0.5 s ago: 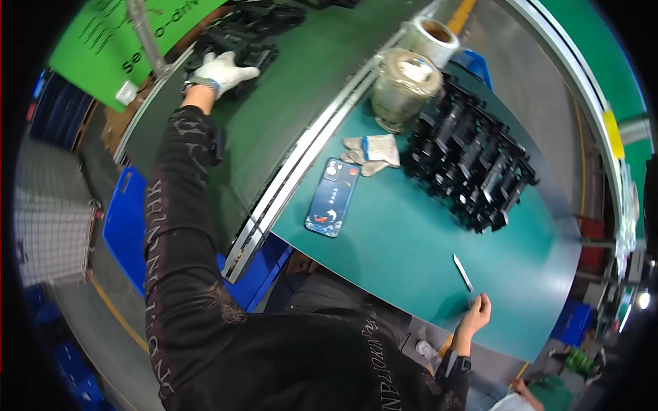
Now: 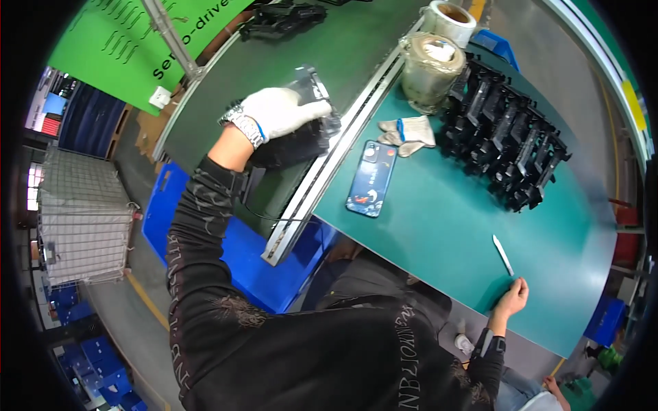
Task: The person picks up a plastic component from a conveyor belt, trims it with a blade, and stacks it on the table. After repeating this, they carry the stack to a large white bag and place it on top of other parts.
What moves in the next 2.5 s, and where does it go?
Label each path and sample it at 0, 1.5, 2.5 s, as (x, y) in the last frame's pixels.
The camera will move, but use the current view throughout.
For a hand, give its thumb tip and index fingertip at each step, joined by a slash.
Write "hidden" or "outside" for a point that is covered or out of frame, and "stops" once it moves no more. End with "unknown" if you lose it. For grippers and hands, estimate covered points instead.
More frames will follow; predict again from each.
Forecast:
black plastic component: (296, 125) (468, 247) (454, 242)
left hand: (315, 114)/(286, 113) (440, 225)/(453, 199) (445, 215)/(453, 204)
right hand: (516, 280)/(517, 277) (477, 271)/(487, 249) (460, 297)/(478, 254)

